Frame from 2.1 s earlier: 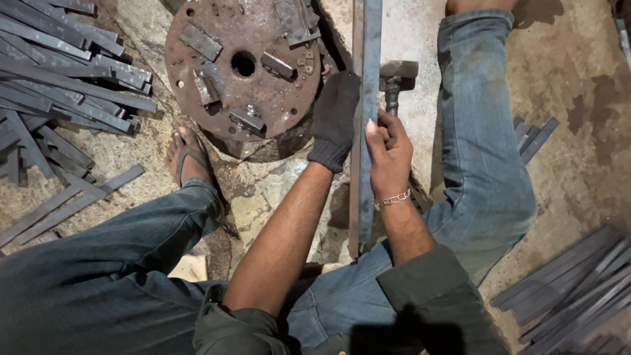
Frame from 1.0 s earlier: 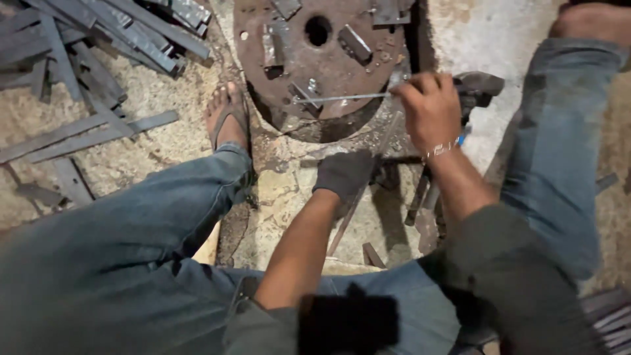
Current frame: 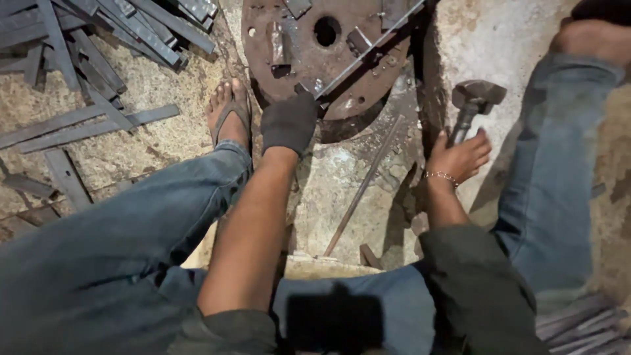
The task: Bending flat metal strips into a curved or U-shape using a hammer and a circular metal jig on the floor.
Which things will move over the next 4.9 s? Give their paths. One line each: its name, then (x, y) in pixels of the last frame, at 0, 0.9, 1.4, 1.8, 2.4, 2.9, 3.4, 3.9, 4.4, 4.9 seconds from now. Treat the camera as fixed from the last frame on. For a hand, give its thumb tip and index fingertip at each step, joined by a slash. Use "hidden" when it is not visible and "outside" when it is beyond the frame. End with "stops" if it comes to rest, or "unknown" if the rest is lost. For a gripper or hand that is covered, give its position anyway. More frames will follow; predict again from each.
blue-grey flat metal strip: (365, 54) (358, 49) (362, 45) (359, 50) (360, 47) (353, 47) (360, 45) (354, 57) (357, 47) (359, 52)
steel-handled hammer: (466, 118) (355, 121) (358, 122) (398, 124) (355, 124) (355, 120) (353, 121) (353, 129) stops
left hand: (307, 105)/(304, 109) (299, 110)/(301, 111) (305, 112)/(303, 114) (304, 114)/(303, 116) (304, 115)/(304, 114) (297, 128)/(299, 126) (299, 121)/(301, 122) (302, 119)/(301, 119) (298, 123)/(299, 124) (295, 131)/(284, 132)
right hand: (443, 131)/(482, 123) (355, 151)/(370, 153) (362, 152)/(378, 149) (373, 160)/(389, 152) (363, 155)/(379, 148) (356, 154)/(375, 150) (353, 153)/(373, 147) (354, 160)/(374, 157) stops

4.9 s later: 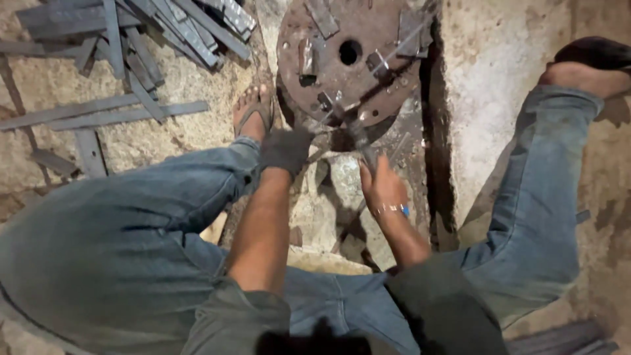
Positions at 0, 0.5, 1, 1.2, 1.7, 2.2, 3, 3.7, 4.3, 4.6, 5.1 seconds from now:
blue-grey flat metal strip: (375, 72) (376, 75) (379, 70) (373, 73) (380, 71) (381, 77) (379, 78) (379, 62) (376, 82) (401, 91) (433, 105)
steel-handled hammer: (359, 136) (373, 140) (375, 134) (405, 131) (405, 124) (413, 125) (384, 138) (391, 125) (471, 153) (472, 178) (496, 175)
left hand: (311, 133)/(300, 134) (313, 134)/(309, 139) (323, 121)/(322, 121) (327, 118)/(325, 123) (321, 122)/(319, 126) (316, 137)/(311, 142) (318, 131)/(316, 135) (329, 115)/(327, 118) (321, 127)/(317, 128) (373, 151)/(357, 161) (445, 148)/(454, 175)
right hand: (362, 165)/(379, 164) (367, 165)/(385, 161) (368, 163)/(385, 161) (380, 163)/(397, 158) (382, 165)/(397, 164) (386, 162)/(402, 161) (375, 170)/(391, 168) (377, 159)/(394, 156) (442, 164)/(452, 171) (453, 176)/(441, 187) (418, 153)/(425, 140)

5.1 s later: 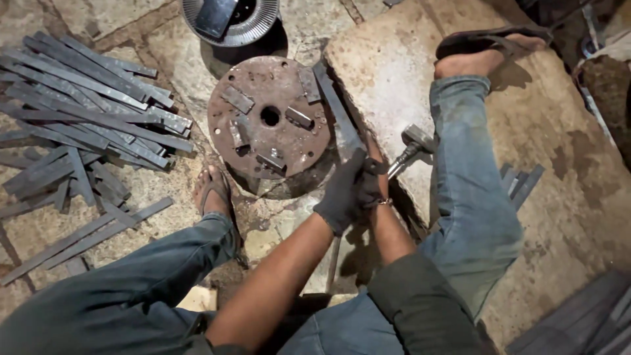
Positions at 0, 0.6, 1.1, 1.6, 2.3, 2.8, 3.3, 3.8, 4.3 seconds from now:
blue-grey flat metal strip: (344, 122) (441, 146) (390, 203) (384, 190) (385, 181) (387, 176) (387, 172) (384, 172) (395, 174)
rusty brown straight bar: (336, 245) (336, 245) (346, 214) (339, 196) (380, 165) (381, 167) (380, 168) (379, 166) (370, 164)
left hand: (362, 152)/(377, 171) (379, 146)/(379, 137) (354, 224)/(344, 220) (343, 198)/(332, 187) (377, 152)/(374, 142) (377, 152)/(376, 145) (378, 150)/(376, 146) (375, 150)/(373, 146) (364, 144)/(363, 141)
right hand: (355, 164)/(359, 151) (443, 144)/(432, 147) (392, 186)/(394, 173) (386, 176)/(390, 159) (385, 171)/(392, 156) (389, 168)/(395, 152) (389, 167)/(394, 151) (384, 168)/(390, 151) (405, 165)/(392, 156)

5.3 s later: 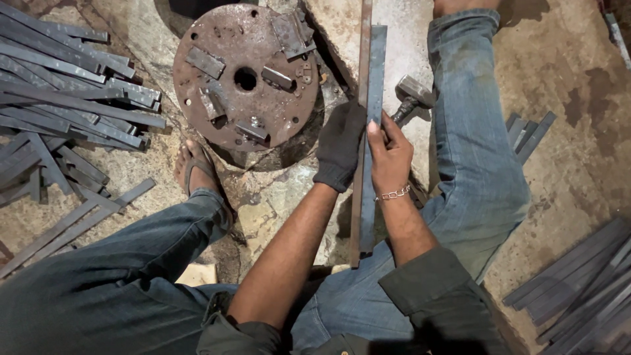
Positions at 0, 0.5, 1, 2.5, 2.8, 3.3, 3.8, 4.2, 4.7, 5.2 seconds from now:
blue-grey flat metal strip: (372, 138) (388, 136) (374, 141) (370, 141) (375, 129) (312, 122) (288, 76) (283, 83) (286, 79) (281, 74)
rusty brown straight bar: (361, 130) (351, 130) (360, 131) (355, 135) (324, 164) (308, 190) (294, 177) stops
steel-handled hammer: (402, 112) (402, 112) (402, 112) (402, 112) (402, 112) (402, 112) (402, 112) (402, 112) (404, 117) (343, 105)
left hand: (359, 108)/(359, 105) (346, 101)/(346, 97) (358, 109)/(358, 105) (358, 109)/(354, 109) (332, 147)/(322, 129) (312, 173)/(310, 174) (222, 142)/(215, 148) (256, 131)/(255, 135) (261, 132)/(264, 134) (260, 129)/(261, 130)
right hand: (371, 126)/(378, 111) (408, 122)/(386, 126) (374, 125)/(384, 107) (369, 128)/(377, 112) (374, 126)/(378, 119) (323, 136)/(331, 122) (293, 83)/(281, 79) (295, 86)/(286, 77) (383, 129)/(408, 136) (339, 140)/(341, 141)

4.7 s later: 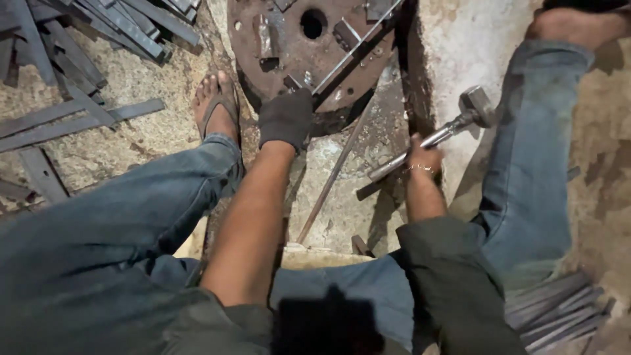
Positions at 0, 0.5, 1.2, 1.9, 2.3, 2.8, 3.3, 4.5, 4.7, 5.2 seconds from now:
blue-grey flat metal strip: (353, 51) (350, 44) (357, 38) (355, 35) (359, 43) (348, 46) (357, 43) (348, 50) (361, 36) (357, 35)
steel-handled hammer: (444, 133) (408, 107) (351, 112) (374, 105) (369, 129) (373, 113) (400, 113) (352, 127) (413, 104) (424, 124)
left hand: (304, 101)/(304, 104) (304, 98)/(303, 98) (299, 106)/(299, 104) (301, 91)/(302, 94) (301, 111)/(300, 113) (295, 124)/(294, 122) (303, 104)/(303, 106) (314, 105)/(308, 96) (304, 97)/(305, 97) (303, 97)/(299, 98)
right hand: (416, 137)/(437, 153) (385, 141)/(385, 142) (355, 160)/(369, 155) (357, 151)/(373, 146) (355, 162)/(371, 157) (360, 158)/(378, 155) (370, 160)/(390, 158) (362, 160)/(380, 152) (375, 155)/(395, 147) (374, 158)/(397, 149)

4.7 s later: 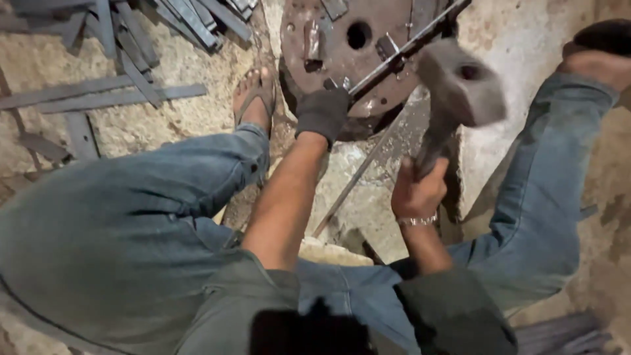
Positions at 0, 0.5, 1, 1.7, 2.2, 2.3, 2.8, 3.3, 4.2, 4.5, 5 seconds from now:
blue-grey flat metal strip: (398, 54) (395, 54) (398, 52) (414, 57) (385, 61) (385, 62) (416, 93) (483, 143) (464, 199) (458, 189) (453, 184)
rusty brown straight bar: (360, 172) (360, 172) (360, 172) (360, 172) (360, 172) (360, 172) (360, 172) (360, 172) (359, 194) (421, 171) (446, 164)
steel-handled hammer: (449, 110) (458, 127) (457, 120) (395, 127) (493, 144) (500, 151) (537, 162) stops
left hand: (340, 102)/(339, 103) (339, 101)/(335, 102) (337, 100)/(332, 103) (338, 108)/(335, 111) (353, 126)/(346, 129) (364, 133)/(357, 139) (421, 164)/(429, 179) (536, 200)/(542, 243) (377, 178)/(366, 173) (437, 160)/(430, 138) (477, 130)/(472, 117)
right hand: (401, 158)/(419, 154) (401, 160)/(422, 155) (401, 159)/(410, 159) (385, 165)/(403, 163) (454, 165)/(468, 175) (457, 169)/(472, 176) (426, 146)/(421, 136) (492, 160)/(484, 154) (478, 181)/(481, 168) (474, 173)/(477, 158) (469, 168)/(476, 150)

